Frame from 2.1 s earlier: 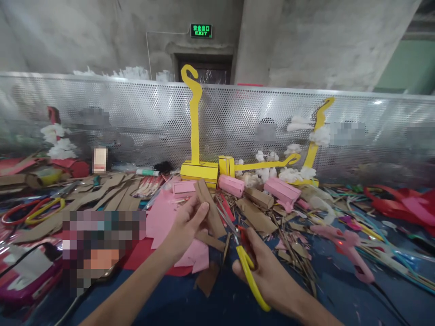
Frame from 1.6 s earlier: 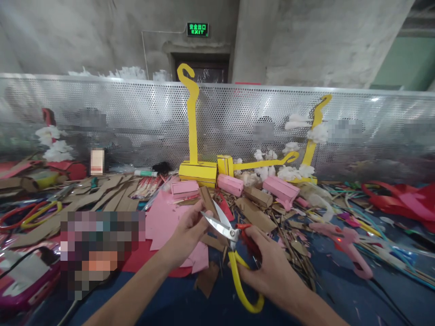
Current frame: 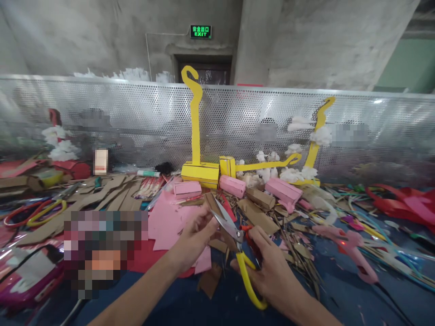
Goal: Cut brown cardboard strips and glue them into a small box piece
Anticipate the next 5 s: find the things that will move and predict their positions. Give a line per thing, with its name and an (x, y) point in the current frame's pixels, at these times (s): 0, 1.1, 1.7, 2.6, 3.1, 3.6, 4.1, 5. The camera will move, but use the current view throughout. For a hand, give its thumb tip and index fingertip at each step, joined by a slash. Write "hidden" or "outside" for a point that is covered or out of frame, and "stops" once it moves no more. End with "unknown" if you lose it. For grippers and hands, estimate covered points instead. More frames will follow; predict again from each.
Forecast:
scissors with yellow and red handles: (239, 239) (251, 233) (250, 229) (242, 232) stops
brown cardboard strip: (220, 222) (219, 217) (213, 214) (203, 201) (201, 200) (201, 201) stops
left hand: (219, 218)/(223, 217) (217, 212)/(219, 209) (222, 217)/(216, 209) (210, 205)/(209, 198) (220, 216)/(219, 211) (219, 216)/(219, 212) (222, 220)/(219, 214) (224, 220)/(222, 216)
right hand: (236, 258)/(241, 248) (241, 246)/(251, 243) (243, 241)/(250, 238) (240, 257)/(248, 236) (245, 255)/(249, 240) (242, 255)/(249, 241) (240, 254)/(251, 248) (242, 251)/(250, 240)

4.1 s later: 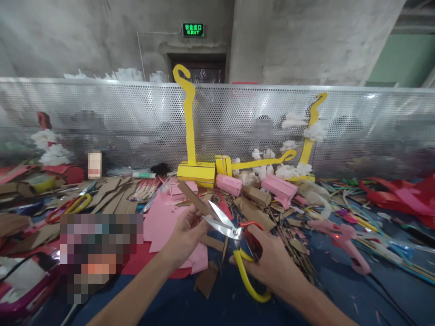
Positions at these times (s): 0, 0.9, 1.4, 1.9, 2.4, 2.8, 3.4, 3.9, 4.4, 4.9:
scissors with yellow and red handles: (237, 235) (240, 233) (240, 234) (244, 232) (247, 231) (242, 232) (243, 235) (245, 234) (246, 230) (247, 227)
brown cardboard strip: (196, 201) (197, 203) (199, 204) (200, 202) (202, 203) (201, 205) (204, 209) (208, 213) (210, 213) (181, 228)
left hand: (216, 219)/(214, 213) (218, 219)/(217, 215) (219, 222)/(219, 217) (213, 214)/(217, 215) (211, 212)/(214, 209) (214, 214)/(215, 210) (220, 222)/(221, 218) (222, 222)/(224, 220) (218, 217)/(219, 216) (181, 226)/(188, 217)
right hand: (236, 252)/(247, 245) (238, 249)/(246, 238) (236, 248)/(254, 246) (238, 241)/(257, 245) (240, 239)/(260, 246) (237, 246)/(248, 237) (238, 244)/(255, 245) (240, 241)/(256, 246) unknown

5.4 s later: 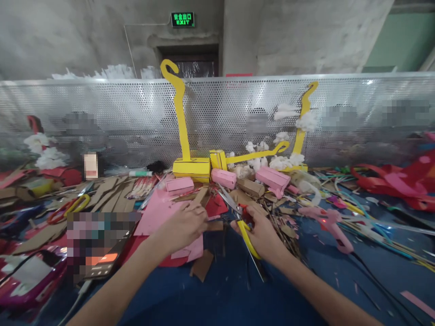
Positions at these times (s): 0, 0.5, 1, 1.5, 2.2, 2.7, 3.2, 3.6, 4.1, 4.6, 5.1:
scissors with yellow and red handles: (240, 214) (238, 215) (231, 217) (223, 229) (223, 229) (233, 216) (233, 215) (228, 223) (225, 227) stops
brown cardboard strip: (208, 225) (200, 212) (202, 213) (198, 208) (197, 207) (190, 205) (187, 200) (185, 197) (182, 200) stops
left hand: (202, 228)/(208, 227) (205, 209)/(204, 209) (202, 208)/(206, 206) (202, 212)/(206, 206) (200, 213)/(202, 208) (191, 202)/(192, 194) (196, 203)/(196, 210) (193, 201)/(193, 199) (204, 213)/(203, 212) (204, 216)/(203, 214) (204, 217)/(203, 214)
right hand: (234, 221)/(242, 221) (234, 222)/(242, 224) (231, 233)/(237, 226) (231, 248)/(231, 238) (228, 246)/(236, 245) (227, 247)/(232, 217) (228, 241)/(231, 215) (227, 246)/(231, 229) (231, 244)/(230, 229) (235, 246)/(232, 231) (231, 247)/(232, 235)

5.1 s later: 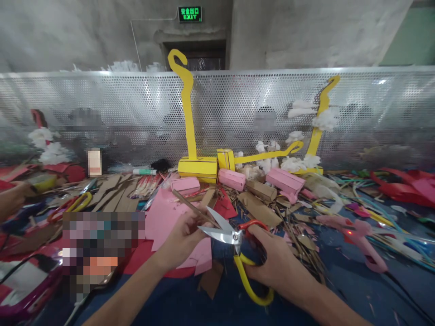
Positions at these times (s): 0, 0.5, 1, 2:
scissors with yellow and red handles: (237, 239) (242, 239) (242, 231) (238, 237)
right hand: (244, 259)/(245, 246) (251, 256)/(254, 254) (241, 248)/(249, 236) (250, 253)/(246, 243)

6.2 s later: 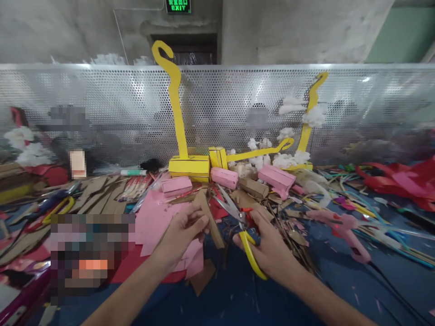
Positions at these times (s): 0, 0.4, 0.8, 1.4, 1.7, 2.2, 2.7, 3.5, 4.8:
scissors with yellow and red handles: (242, 220) (233, 227) (241, 219) (233, 229) (229, 235) (229, 235) (228, 237) (231, 237) (222, 240)
brown cardboard strip: (211, 221) (196, 204) (199, 220) (208, 217) (204, 216) (204, 218) (203, 221) (206, 223) (203, 225)
left hand: (212, 215)/(210, 214) (198, 206)/(199, 201) (200, 211)/(200, 202) (201, 209)/(201, 212) (208, 217)/(208, 219) (207, 218)/(208, 220) (205, 219)/(208, 223) (204, 218)/(207, 218) (201, 219)/(205, 220)
right hand: (237, 234)/(243, 226) (235, 246)/(238, 229) (236, 234)/(243, 227) (233, 250)/(239, 239) (228, 260)/(238, 248) (230, 256)/(241, 250) (229, 257)/(240, 253) (231, 252)/(241, 253) (227, 267)/(237, 263)

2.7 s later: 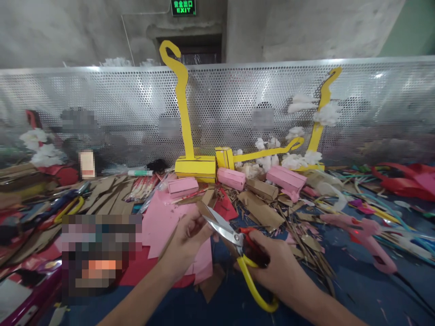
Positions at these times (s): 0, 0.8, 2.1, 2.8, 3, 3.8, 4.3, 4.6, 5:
brown cardboard strip: (213, 224) (217, 226) (214, 228) (215, 230) (217, 233) (217, 227) stops
right hand: (240, 262)/(252, 259) (241, 257)/(252, 258) (238, 273)/(250, 269) (241, 266)/(243, 265) (244, 260)/(248, 259) (245, 259)/(247, 248) (246, 262)/(248, 255) stops

